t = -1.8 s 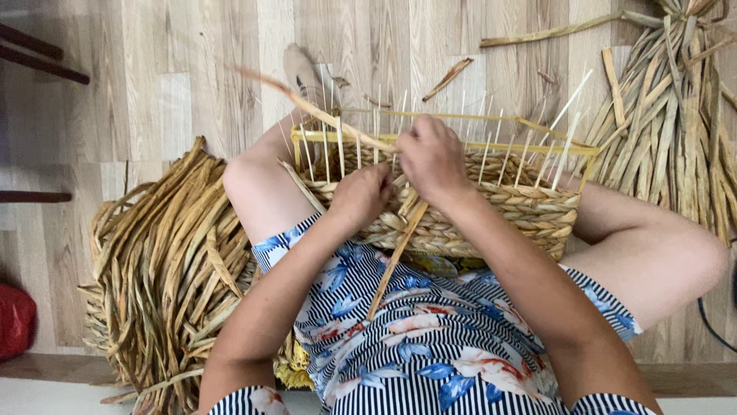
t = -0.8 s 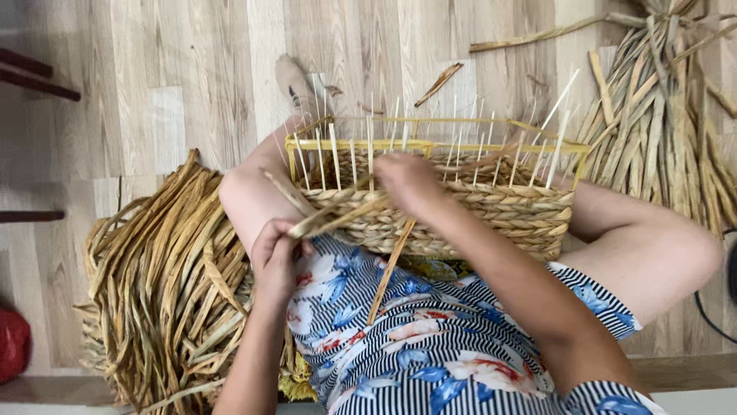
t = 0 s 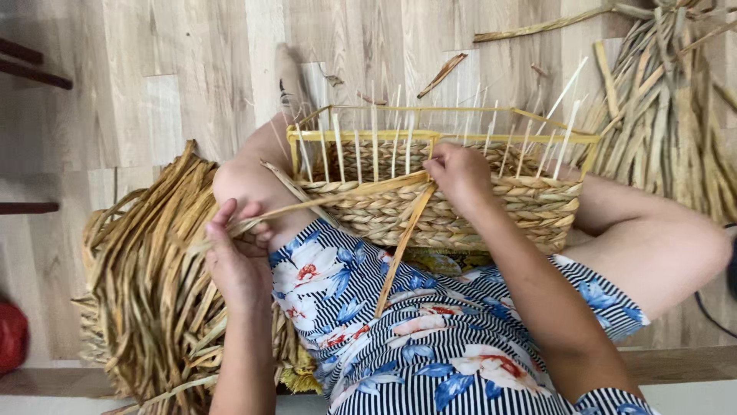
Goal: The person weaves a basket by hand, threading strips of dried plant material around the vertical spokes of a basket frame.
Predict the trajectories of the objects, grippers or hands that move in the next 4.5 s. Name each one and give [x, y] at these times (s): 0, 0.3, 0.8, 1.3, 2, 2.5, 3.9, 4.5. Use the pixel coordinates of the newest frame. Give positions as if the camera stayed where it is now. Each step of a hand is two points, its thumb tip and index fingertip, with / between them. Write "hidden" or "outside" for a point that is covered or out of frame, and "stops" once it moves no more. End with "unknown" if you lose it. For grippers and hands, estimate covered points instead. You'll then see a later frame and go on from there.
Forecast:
woven basket with yellow wire frame: [443, 187] [447, 185] [496, 184] [502, 183] [493, 184] [498, 182] stops
long tan dried plant strip: [311, 204] [319, 193] [364, 193] [395, 196] [371, 189] [375, 200] [366, 181] [400, 131]
short orange-brown dried plant strip: [402, 248] [406, 254] [451, 247] [456, 243] [476, 180] [436, 139] [398, 105] [421, 161]
left hand: [209, 222]/[234, 206] [319, 200]/[293, 178] [374, 215]/[360, 197] [431, 227]/[424, 219] [429, 178]/[432, 168] [465, 179]/[458, 174] [425, 180]/[434, 161] [426, 224]/[435, 201]
right hand: [427, 161]/[431, 158] [437, 164]/[443, 166] [494, 164]/[500, 169] [495, 157]/[505, 166] [495, 164]/[497, 161] [476, 172]/[484, 175] [468, 177]/[473, 175] [459, 185]/[464, 184]

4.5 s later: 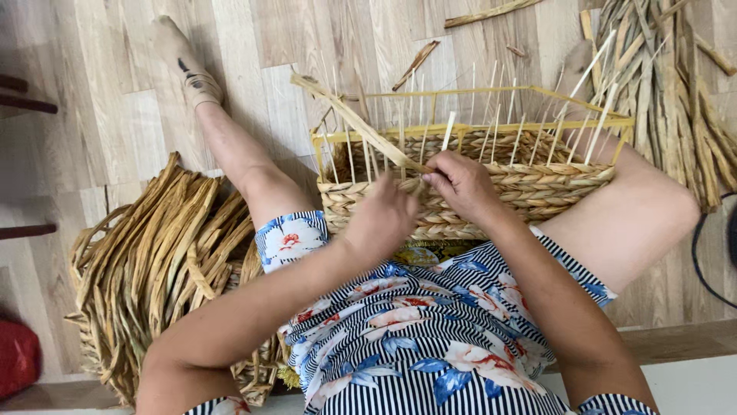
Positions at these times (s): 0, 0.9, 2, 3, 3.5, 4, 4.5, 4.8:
long tan dried plant strip: [359, 124] [330, 147] [314, 196] [309, 184] [305, 187] [341, 155] [331, 177] [296, 190]
short orange-brown dried plant strip: [369, 152] [411, 237] hidden hidden hidden hidden hidden [377, 209]
left hand: [394, 218]/[402, 194] [413, 195]/[405, 165] [375, 179]/[386, 169] [368, 187]/[371, 175] [359, 174]/[359, 161] [322, 173]/[324, 150] [389, 193]/[390, 195] [360, 176]/[360, 164]
right hand: [425, 176]/[431, 175] [422, 177]/[408, 175] [401, 182]/[408, 166] [404, 170]/[410, 177] [409, 168]/[412, 163] [388, 170]/[395, 175] [403, 168]/[406, 170] [390, 177]/[387, 177]

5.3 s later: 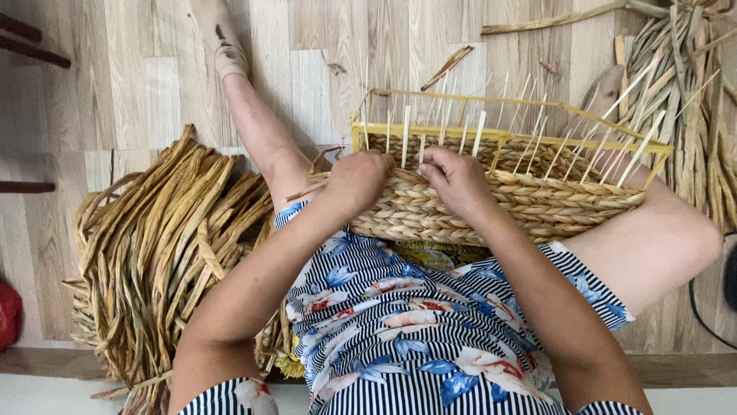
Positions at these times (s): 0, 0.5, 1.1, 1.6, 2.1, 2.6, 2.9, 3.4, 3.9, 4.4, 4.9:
woven basket with yellow wire frame: [502, 176] [505, 178] [499, 174] [488, 174] [485, 175] [493, 173] [489, 171] [489, 178] [489, 178] [503, 178] [499, 174]
long tan dried plant strip: [320, 179] [324, 179] [332, 204] [361, 217] [362, 217] [362, 217] [362, 217] [362, 217] [362, 217] [362, 217] hidden
short orange-brown dried plant strip: [311, 190] [350, 138] [366, 171] [319, 188] [287, 190] [289, 185] [289, 185] [289, 185] [289, 185] [298, 173] [311, 159]
thick golden dried plant strip: hidden hidden hidden hidden hidden hidden [209, 167] [391, 180] [276, 191] [262, 205] [265, 215]
left hand: [378, 172]/[384, 166] [384, 189]/[388, 174] [398, 191]/[399, 183] [320, 178]/[321, 174] [183, 225]/[184, 232] [195, 236]/[179, 227] [197, 187]/[196, 186] [283, 214]/[286, 204] [391, 199]/[387, 165] [381, 174]/[381, 169] [392, 180]/[396, 168]
right hand: [420, 167]/[420, 160] [403, 171]/[408, 173] [401, 176]/[404, 176] [404, 165]/[407, 166] [418, 163]/[417, 152] [430, 166]/[428, 158] [431, 163]/[428, 157] [451, 166]/[441, 161] [414, 168]/[414, 172] [415, 182]/[416, 181] [412, 160]/[417, 158]

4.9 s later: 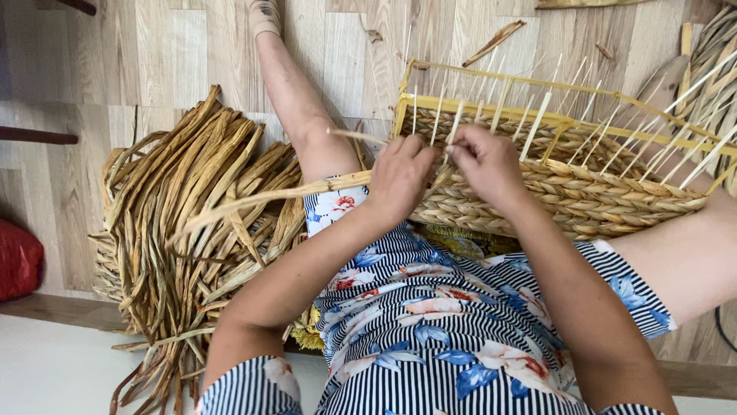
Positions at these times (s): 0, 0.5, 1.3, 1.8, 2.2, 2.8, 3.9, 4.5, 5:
short orange-brown dried plant strip: [359, 136] [344, 153] [379, 157] hidden hidden hidden [386, 204] [399, 208] hidden
thick golden dried plant strip: [294, 193] [293, 178] [325, 174] [311, 168] [397, 185] [415, 178] [285, 87] [299, 155] [293, 152]
left hand: [428, 168]/[434, 156] [412, 151]/[411, 147] [274, 82]/[265, 47] [424, 150]/[436, 152] [395, 158]/[395, 152] [411, 186]/[405, 175] [403, 148]/[404, 150] [385, 154]/[387, 148] [380, 170]/[386, 145]
right hand: [450, 149]/[455, 147] [451, 154]/[455, 151] [429, 156]/[436, 159] [441, 154]/[443, 154] [427, 153]/[427, 153] [430, 150]/[426, 146] [425, 157]/[429, 159] [418, 147]/[415, 147] [419, 149]/[420, 148]

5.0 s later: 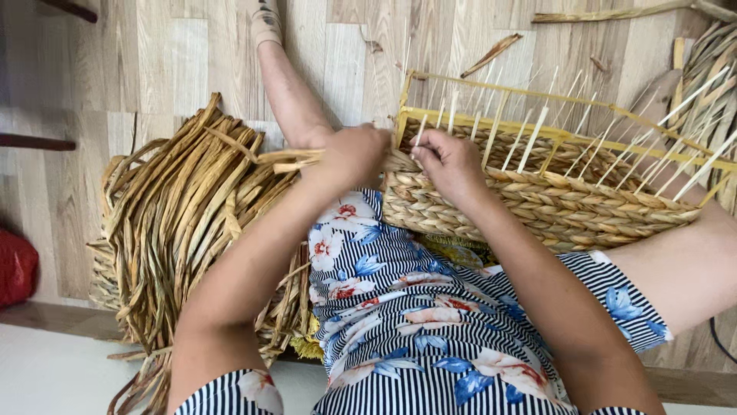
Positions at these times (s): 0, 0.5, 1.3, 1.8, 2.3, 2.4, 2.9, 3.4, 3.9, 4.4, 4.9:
woven basket with yellow wire frame: [545, 179] [548, 177] [542, 175] [548, 177] [551, 178] [548, 177] [547, 177] [545, 174] [550, 175] [535, 167] [447, 166]
thick golden dried plant strip: [288, 156] [277, 162] [378, 182] [373, 185] [372, 184] [370, 183] [365, 185] [295, 143] [290, 123] [360, 46] [429, 149]
left hand: [374, 173]/[380, 148] [335, 148]/[338, 148] [392, 131]/[392, 117] [397, 137]/[402, 137] [363, 136]/[363, 132] [361, 132]/[368, 115] [311, 126]/[313, 125] [367, 158]/[371, 147] [359, 152]/[356, 133] [405, 212]/[409, 186] [346, 211]/[305, 188]
right hand: [413, 151]/[415, 150] [388, 155]/[398, 154] [398, 142]/[409, 147] [402, 159]/[403, 156] [408, 157]/[405, 141] [406, 159]/[402, 145] [404, 159]/[399, 146] [408, 152]/[397, 142] [395, 144]/[391, 146] [441, 101]/[446, 111] [560, 180]/[570, 171]

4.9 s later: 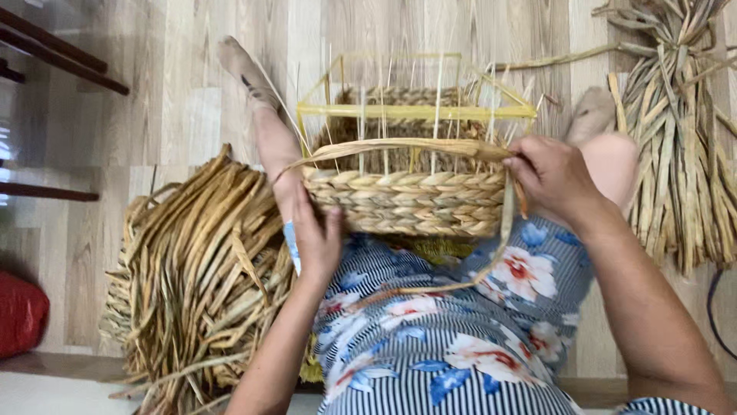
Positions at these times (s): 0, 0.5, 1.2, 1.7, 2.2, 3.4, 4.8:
woven basket with yellow wire frame: [412, 156] [417, 148] [410, 145] [407, 143] [402, 144] [415, 145] [415, 141]
thick golden dried plant strip: [397, 144] [391, 183] [427, 146] [357, 198] [372, 204] [366, 202] [361, 189]
left hand: [332, 203]/[296, 182] [379, 214]/[343, 183] [508, 204]/[514, 195] [454, 177]/[470, 162] [514, 193]/[497, 203] [467, 189]/[473, 181] [455, 185]/[452, 154]
right hand: [506, 160]/[513, 153] [511, 164]/[517, 158] [498, 167]/[505, 158] [505, 154]/[502, 146] [502, 152]/[500, 147] [482, 160]/[489, 156] [487, 151]/[484, 145]

